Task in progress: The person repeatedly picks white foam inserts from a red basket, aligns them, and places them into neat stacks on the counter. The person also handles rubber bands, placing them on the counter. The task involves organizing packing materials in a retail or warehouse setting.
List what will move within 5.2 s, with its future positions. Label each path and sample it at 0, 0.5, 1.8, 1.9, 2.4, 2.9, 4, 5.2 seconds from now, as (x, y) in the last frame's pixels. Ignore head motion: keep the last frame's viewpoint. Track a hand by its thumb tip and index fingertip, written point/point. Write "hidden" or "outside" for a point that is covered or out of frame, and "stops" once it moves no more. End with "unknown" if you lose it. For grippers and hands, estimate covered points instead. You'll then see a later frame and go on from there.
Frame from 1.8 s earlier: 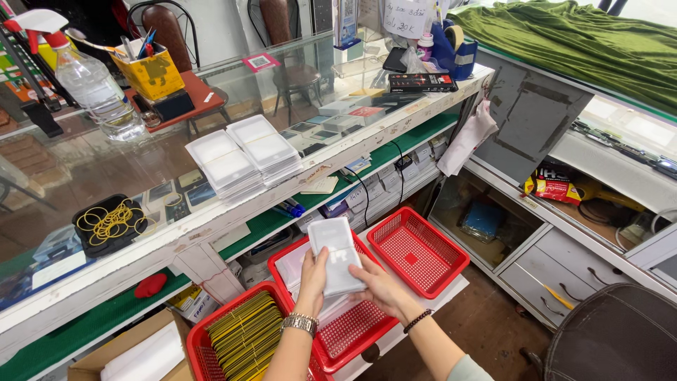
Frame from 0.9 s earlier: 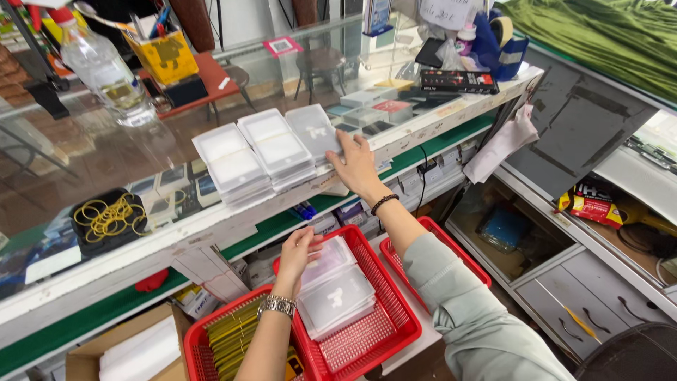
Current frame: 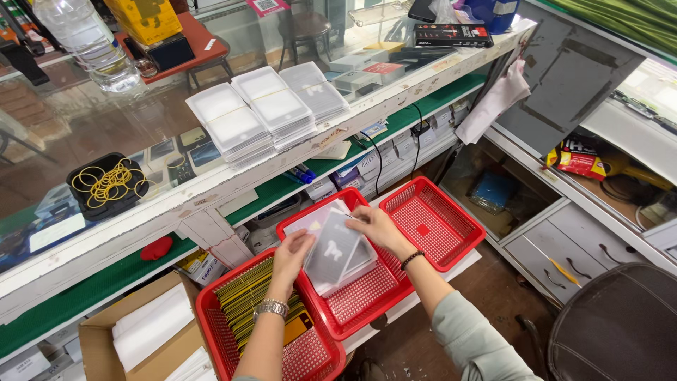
stack of white sleeved inserts: (332, 248) (309, 258) (297, 269) (310, 267) (283, 269) (279, 268) (304, 280) (314, 274)
left hand: (312, 238)/(305, 232) (313, 255)/(311, 249) (277, 241)/(309, 240) (300, 248)/(327, 246) (278, 256)/(297, 246) (275, 247)/(298, 247) (296, 258)/(315, 252) (292, 251)/(326, 248)
right hand: (348, 225)/(349, 223) (352, 251)/(374, 240) (335, 208)/(335, 207) (324, 216)/(320, 210) (361, 255)/(378, 239) (376, 202)/(379, 196) (346, 216)/(346, 207) (325, 215)/(324, 210)

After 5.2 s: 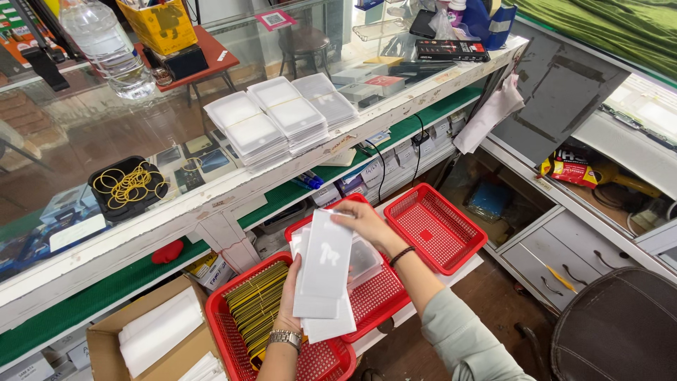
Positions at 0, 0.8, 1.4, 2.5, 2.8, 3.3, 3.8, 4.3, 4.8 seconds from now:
stack of white sleeved inserts: (323, 277) (284, 276) (297, 276) (293, 272) (316, 271) (335, 262) (326, 265) (294, 274) (313, 272)
left hand: (298, 256)/(331, 253) (284, 268)/(292, 254) (287, 255)/(307, 253) (286, 252)/(306, 249) (295, 240)/(327, 248) (326, 255)/(338, 252) (300, 253)/(317, 252) (285, 260)/(301, 249) (283, 247)/(311, 248)
right hand: (331, 220)/(329, 216) (361, 256)/(374, 250) (372, 205)/(370, 204) (373, 233)/(374, 228) (360, 199)/(357, 196) (346, 239)/(352, 234) (326, 237)/(335, 214) (365, 262)/(380, 258) (346, 204)/(344, 203)

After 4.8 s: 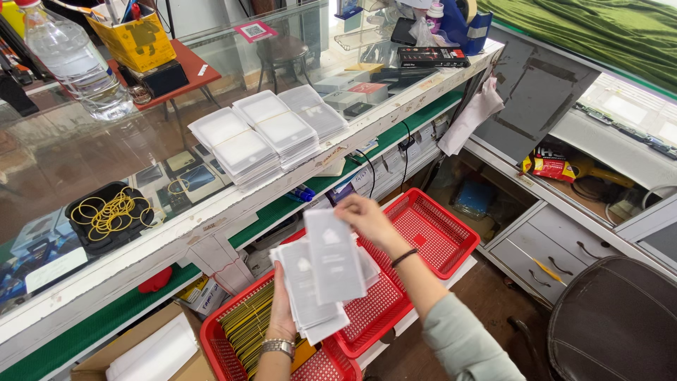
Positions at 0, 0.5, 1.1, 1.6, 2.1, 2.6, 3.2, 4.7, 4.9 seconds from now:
stack of white sleeved inserts: (309, 286) (297, 289) (302, 282) (331, 261) (342, 255) (344, 258) (288, 273) (289, 289) (314, 301)
yellow rubber band: hidden hidden hidden hidden hidden hidden hidden (327, 234) (319, 276)
left hand: (277, 263)/(305, 260) (283, 278)/(311, 267) (289, 267)/(312, 259) (324, 253)/(332, 247) (336, 274)/(315, 246) (343, 274)/(319, 256) (284, 271)/(293, 264) (287, 284)/(293, 278) (320, 285)/(320, 275)
right hand: (338, 214)/(337, 213) (365, 270)/(379, 262) (375, 212)/(379, 201) (335, 239)/(330, 223) (351, 264)/(347, 234) (348, 275)/(344, 252) (291, 229)/(295, 221) (338, 205)/(312, 230) (305, 246)/(309, 260)

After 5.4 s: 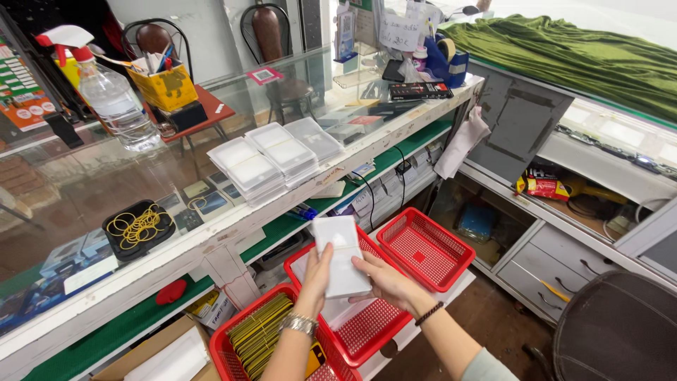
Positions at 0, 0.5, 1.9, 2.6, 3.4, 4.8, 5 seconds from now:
stack of white sleeved inserts: (341, 255) (363, 147) (310, 130) stops
yellow rubber band: (338, 249) (362, 141) (309, 128) stops
stack of white sleeved inserts: (347, 295) (347, 295) (348, 297) (353, 299) (366, 302) (293, 308) (296, 306)
left hand: (330, 244)/(328, 244) (324, 199)/(326, 195) (339, 309)/(325, 295) (344, 336)/(323, 295) (365, 307)/(351, 292) (283, 288)/(306, 287) (284, 288)/(305, 287)
right hand: (357, 260)/(349, 253) (372, 156)/(373, 148) (349, 299)/(357, 277) (372, 295)/(373, 287) (353, 295)/(356, 296) (361, 315)/(357, 308) (351, 311)/(366, 318)

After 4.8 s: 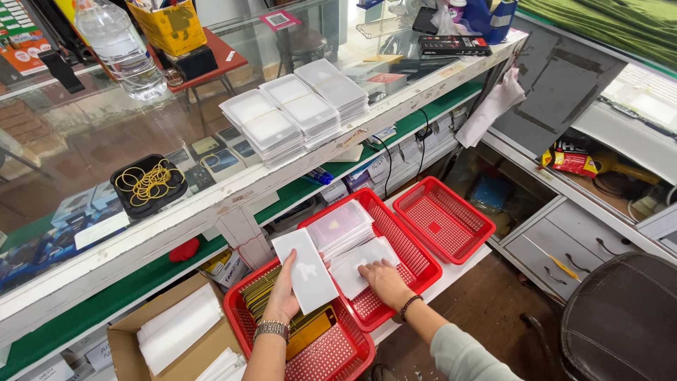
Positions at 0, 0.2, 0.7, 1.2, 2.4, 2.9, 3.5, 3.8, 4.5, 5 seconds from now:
stack of white sleeved inserts: (305, 271) (308, 269) (307, 275) (323, 267) (315, 271) (302, 278) (317, 272) (303, 278) (299, 277) (321, 268)
left hand: (294, 250)/(316, 250) (295, 250)/(315, 250) (297, 263)/(304, 259) (320, 260)/(320, 255) (310, 264)/(307, 258) (296, 274)/(292, 269) (303, 263)/(307, 264) (295, 271)/(295, 267) (290, 269)/(292, 266) (298, 259)/(311, 260)
right hand: (369, 279)/(364, 273) (359, 275)/(373, 282) (367, 266)/(368, 265) (358, 256)/(367, 249) (365, 258)/(373, 257) (367, 259)/(369, 266) (354, 248)/(361, 239) (362, 260)/(366, 265) (371, 254)/(375, 256) (354, 247)/(358, 235)

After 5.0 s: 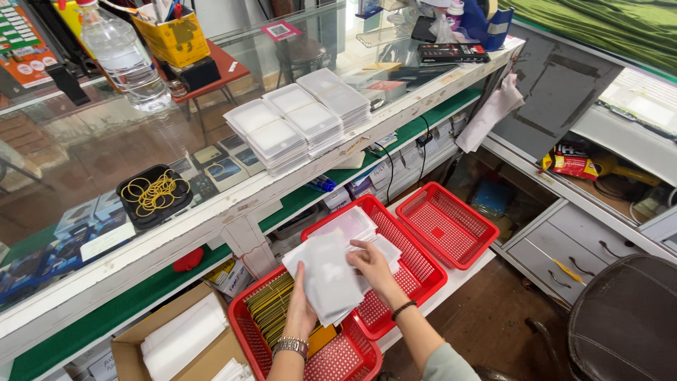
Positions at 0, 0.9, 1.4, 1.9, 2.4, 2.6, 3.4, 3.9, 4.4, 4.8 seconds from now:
stack of white sleeved inserts: (325, 276) (311, 280) (317, 271) (301, 279) (298, 283) (299, 284) (325, 273) (314, 278) (299, 282) (297, 285)
left hand: (302, 267)/(314, 268) (304, 271)/(306, 271) (304, 260)/(308, 263) (290, 269)/(293, 269) (286, 274)/(288, 273) (288, 274)/(292, 275) (316, 269)/(312, 268) (298, 268)/(305, 272) (292, 276)/(291, 275) (289, 280)/(291, 281)
right hand: (357, 254)/(361, 241) (385, 255)/(382, 246) (362, 248)/(363, 246) (378, 263)/(373, 265) (365, 254)/(367, 260) (381, 256)/(378, 259) (346, 257)/(348, 260) (338, 256)/(348, 236) (380, 264)/(374, 265) (371, 254)/(373, 262)

